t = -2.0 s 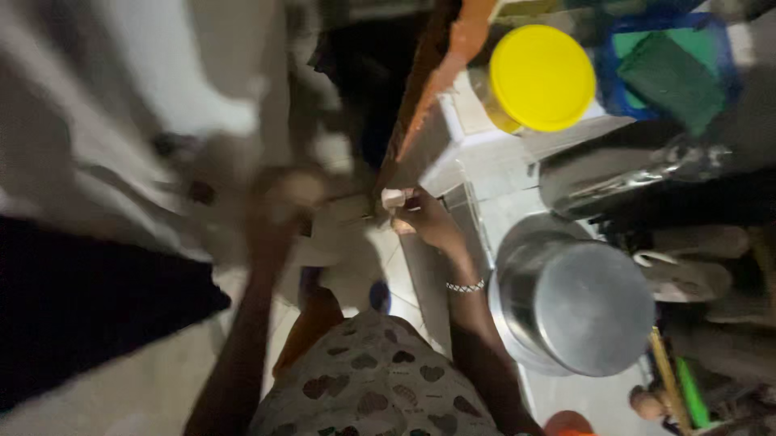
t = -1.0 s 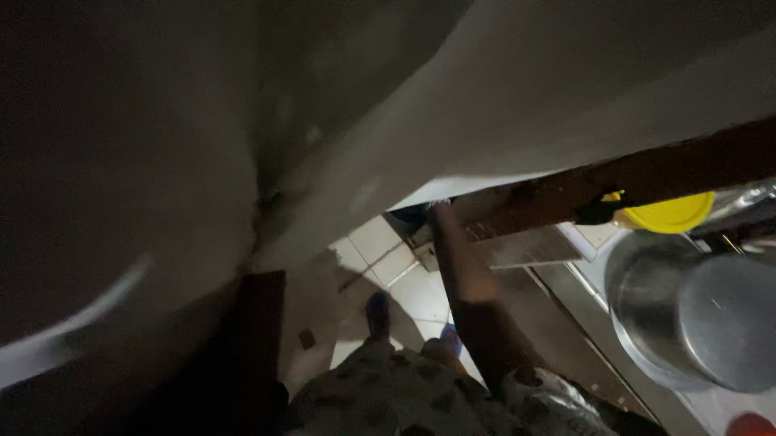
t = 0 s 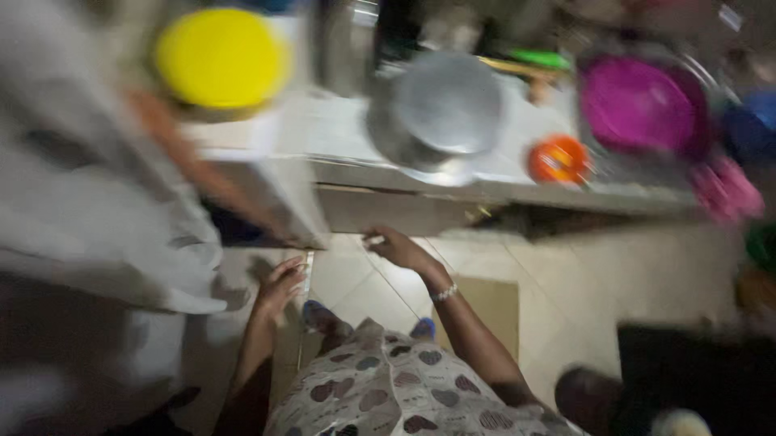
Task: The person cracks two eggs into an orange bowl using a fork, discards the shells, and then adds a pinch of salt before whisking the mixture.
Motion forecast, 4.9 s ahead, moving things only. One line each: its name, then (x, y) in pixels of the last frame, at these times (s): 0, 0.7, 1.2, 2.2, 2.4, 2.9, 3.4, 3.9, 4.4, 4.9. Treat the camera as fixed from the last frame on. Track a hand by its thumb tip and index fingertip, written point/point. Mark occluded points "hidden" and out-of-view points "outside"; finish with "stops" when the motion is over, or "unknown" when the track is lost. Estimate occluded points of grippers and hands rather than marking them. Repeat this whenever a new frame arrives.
chrome tap handle: hidden hidden (740, 4) outside outside outside outside outside outside outside
left hand: (300, 272)/(301, 258) (625, 193)/(625, 188) (663, 74)/(653, 84) (639, 72)/(636, 74) (634, 75)/(632, 75) (636, 63)/(637, 69) (636, 77)/(639, 75) (638, 82)/(647, 77) (685, 96)/(691, 89) (725, 170)/(734, 160)
right hand: (370, 249)/(363, 235) (680, 216)/(668, 206) (730, 15)/(756, 5) (688, 48)/(684, 43) (657, 69)/(654, 65) (645, 76)/(643, 70) (702, 62)/(698, 59) (740, 16)/outside (723, 86)/(722, 89) (736, 185)/(756, 174)

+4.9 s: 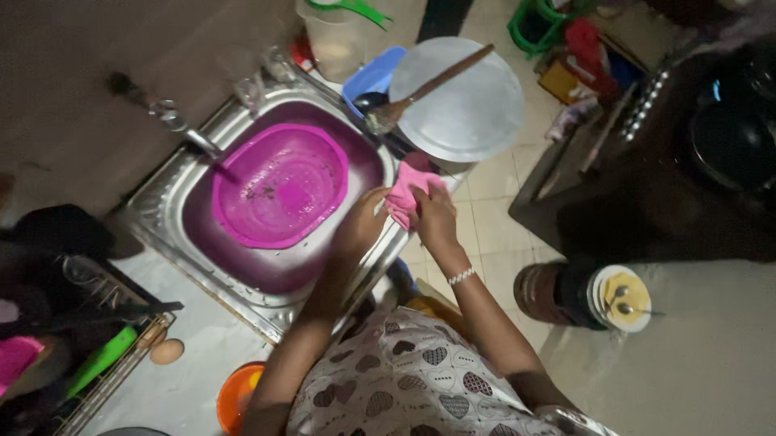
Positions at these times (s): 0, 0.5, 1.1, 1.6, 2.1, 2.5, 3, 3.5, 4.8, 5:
pink cloth: (412, 191) (491, 215) (604, 211) (628, 182) (632, 59) (631, 26) outside outside (627, 52) (624, 64)
white plastic salt jar: hidden hidden hidden hidden outside outside outside outside (676, 65) (666, 85)
small yellow jar lid: hidden hidden hidden hidden hidden outside outside outside (699, 52) (682, 67)
left hand: (387, 211)/(385, 188) (496, 214)/(481, 191) (649, 190)/(633, 197) (682, 156)/(669, 128) (664, 41)/(647, 42) outside/(656, 7) outside outside (643, 70)/(679, 85) (643, 76)/(665, 110)
right hand: (410, 209)/(411, 187) (508, 219)/(521, 197) (603, 224)/(640, 197) (637, 177)/(665, 162) (659, 47)/(682, 24) (687, 0)/outside outside outside (709, 39)/(694, 55) (691, 60)/(672, 73)

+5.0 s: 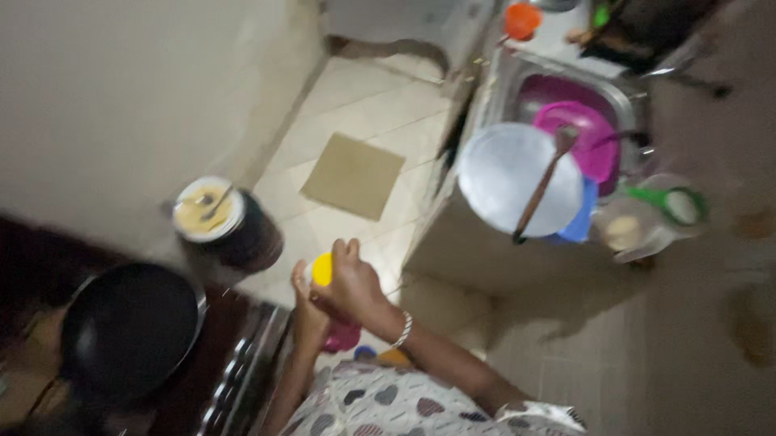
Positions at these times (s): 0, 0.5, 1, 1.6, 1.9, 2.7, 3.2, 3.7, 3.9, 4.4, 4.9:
pink cloth: (341, 335) (346, 208) (385, 78) (509, 39) stops
white plastic salt jar: (314, 277) (342, 157) (406, 43) outside outside outside outside outside outside outside outside
small yellow jar lid: (324, 269) (352, 144) (394, 22) outside outside outside outside outside outside outside outside
left hand: (337, 292)/(300, 261) (357, 168)/(346, 150) (401, 53)/(393, 33) outside outside outside outside outside outside outside outside
right hand: (312, 286)/(337, 254) (340, 152)/(366, 132) (379, 79)/(400, 78) (512, 36)/(535, 50) (510, 39)/(537, 51) outside outside outside outside outside outside

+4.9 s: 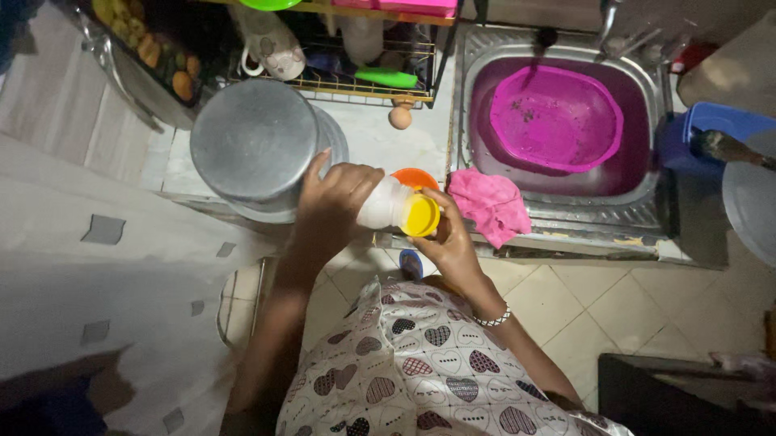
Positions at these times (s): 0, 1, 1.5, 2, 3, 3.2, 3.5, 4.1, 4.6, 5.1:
white plastic salt jar: (378, 201) (388, 166) (388, 159) (386, 159) (365, 201) (364, 216) (356, 230) (353, 228) (356, 222) (379, 208)
small yellow jar lid: (420, 216) (427, 195) (428, 192) (430, 190) (439, 189) (440, 188) (441, 181) (443, 179) (445, 177) (408, 190)
left hand: (373, 211)/(379, 173) (391, 174)/(409, 152) (392, 175)/(414, 155) (383, 174)/(407, 152) (387, 223)/(348, 179) (386, 239)/(348, 199) (379, 251)/(340, 213) (377, 249)/(336, 212) (379, 245)/(339, 207) (401, 230)/(362, 188)
right hand: (408, 241)/(424, 190) (412, 217)/(431, 171) (414, 214)/(434, 166) (415, 213)/(437, 165) (430, 216)/(447, 161) (439, 213)/(443, 164) (444, 204)/(439, 161) (445, 200)/(440, 160) (445, 199)/(442, 158) (427, 202)/(399, 173)

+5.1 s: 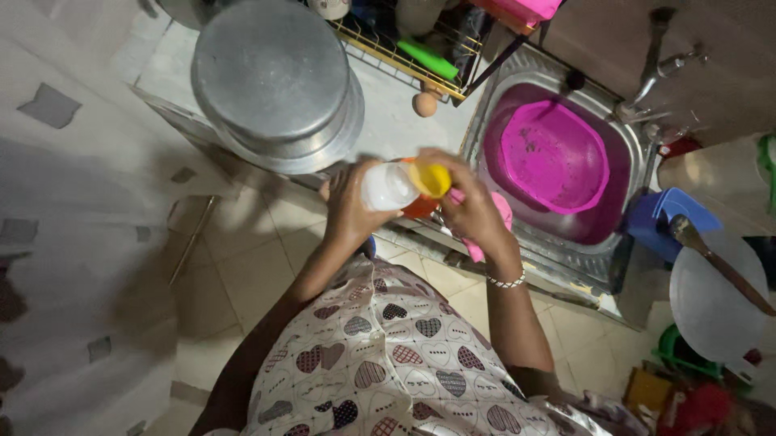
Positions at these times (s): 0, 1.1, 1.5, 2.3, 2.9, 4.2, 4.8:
white plastic salt jar: (388, 187) (403, 144) (394, 120) (390, 110) (394, 116) (391, 125) (391, 125)
small yellow jar lid: (429, 179) (428, 133) (422, 102) (407, 94) (406, 105) (402, 111) (402, 111)
left hand: (401, 215)/(378, 161) (418, 169)/(396, 119) (409, 135)/(391, 98) (387, 116)/(382, 102) (385, 105)/(386, 97) (387, 181)/(386, 181) (388, 181)/(387, 181)
right hand: (442, 197)/(428, 159) (447, 153)/(423, 128) (414, 144)/(406, 94) (378, 103)/(396, 91) (413, 121)/(420, 90) (437, 216)/(440, 214) (439, 216)/(440, 215)

